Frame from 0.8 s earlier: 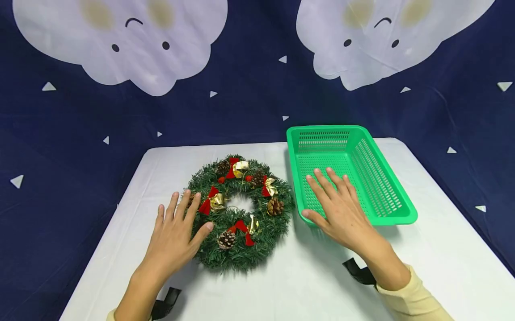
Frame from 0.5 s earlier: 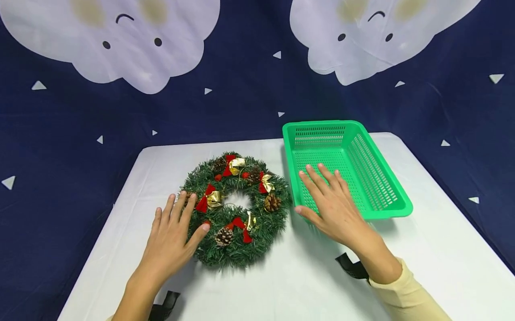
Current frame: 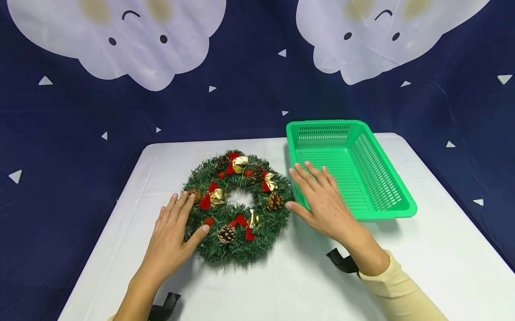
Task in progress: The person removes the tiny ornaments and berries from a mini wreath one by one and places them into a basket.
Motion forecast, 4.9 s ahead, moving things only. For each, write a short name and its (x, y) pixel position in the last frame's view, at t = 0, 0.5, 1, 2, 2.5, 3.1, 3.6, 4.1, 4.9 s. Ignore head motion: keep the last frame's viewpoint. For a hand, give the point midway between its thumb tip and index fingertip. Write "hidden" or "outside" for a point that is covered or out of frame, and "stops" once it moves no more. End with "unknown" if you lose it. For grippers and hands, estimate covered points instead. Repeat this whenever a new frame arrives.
left hand: (201, 211) (203, 213) (201, 216) (199, 223) stops
right hand: (288, 188) (283, 189) (264, 200) (230, 226) (224, 232) stops

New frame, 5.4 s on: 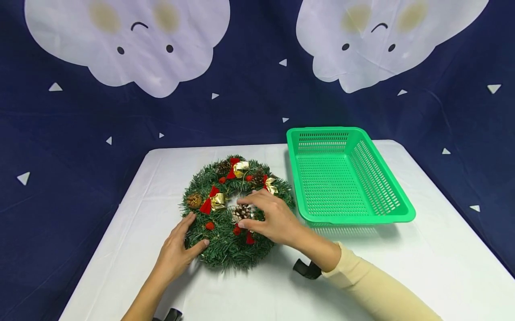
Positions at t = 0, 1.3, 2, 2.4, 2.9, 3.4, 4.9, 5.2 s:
white-tipped pine cone: (243, 212) (316, 182) (332, 185) (335, 187) (336, 190) (337, 192) hidden hidden
right hand: (238, 214) (315, 181) (332, 183) (335, 184) (334, 187) (334, 190) (307, 184) (294, 188)

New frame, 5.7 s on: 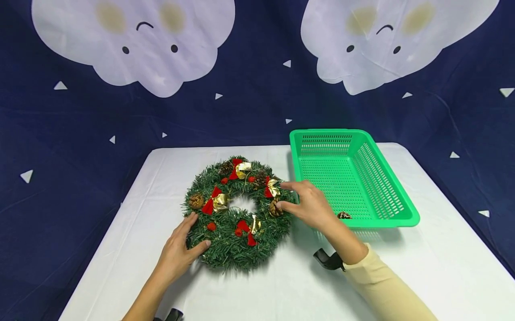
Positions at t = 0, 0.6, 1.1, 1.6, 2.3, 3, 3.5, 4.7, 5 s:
golden-brown pine cone: (276, 208) (276, 208) (277, 205) (276, 205) (277, 202) (297, 189) (320, 185) (359, 191) (362, 192)
right hand: (280, 195) (272, 199) (271, 204) (273, 207) (273, 200) (295, 187) (319, 181) (358, 186) (360, 188)

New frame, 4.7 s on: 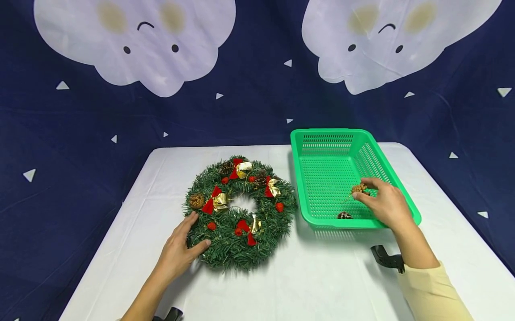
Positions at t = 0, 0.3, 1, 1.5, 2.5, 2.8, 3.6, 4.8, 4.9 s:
golden-brown pine cone: (360, 191) (362, 192) (352, 212) stops
right hand: (358, 186) (361, 188) (360, 187) (335, 181) (284, 176) (269, 174) (259, 171) stops

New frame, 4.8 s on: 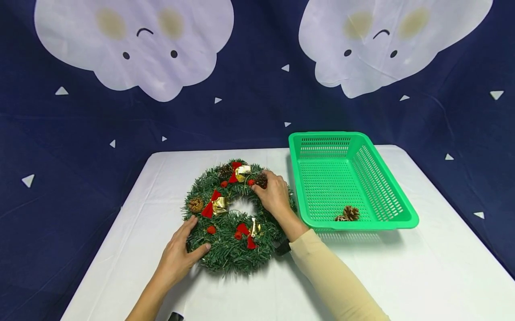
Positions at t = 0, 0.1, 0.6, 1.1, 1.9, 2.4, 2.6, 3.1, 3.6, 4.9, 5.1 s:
dark pine cone with pale tips: (262, 181) (262, 179) (263, 176) (282, 172) (314, 174) (319, 180) (322, 182) (321, 188) (320, 193) (318, 206) (318, 206)
right hand: (258, 178) (259, 176) (260, 173) (282, 171) (314, 171) (319, 177) (321, 179) (319, 187) (317, 193) (296, 180) (286, 179)

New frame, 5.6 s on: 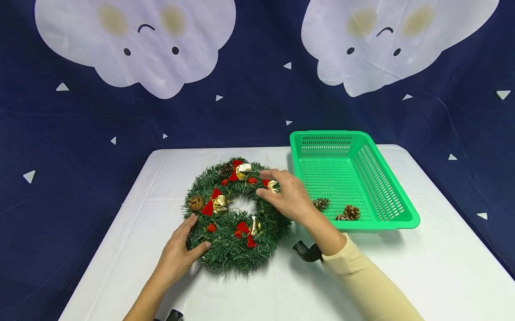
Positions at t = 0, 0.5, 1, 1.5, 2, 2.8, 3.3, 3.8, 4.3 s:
dark brown pine cone: (227, 170) (227, 170) (227, 170) (227, 170) (225, 168) (227, 167) (228, 154) (251, 148) (291, 162)
right hand: (259, 183) (239, 174) (226, 161) (224, 165) (223, 166) (224, 166) (226, 152) (251, 147) (291, 160)

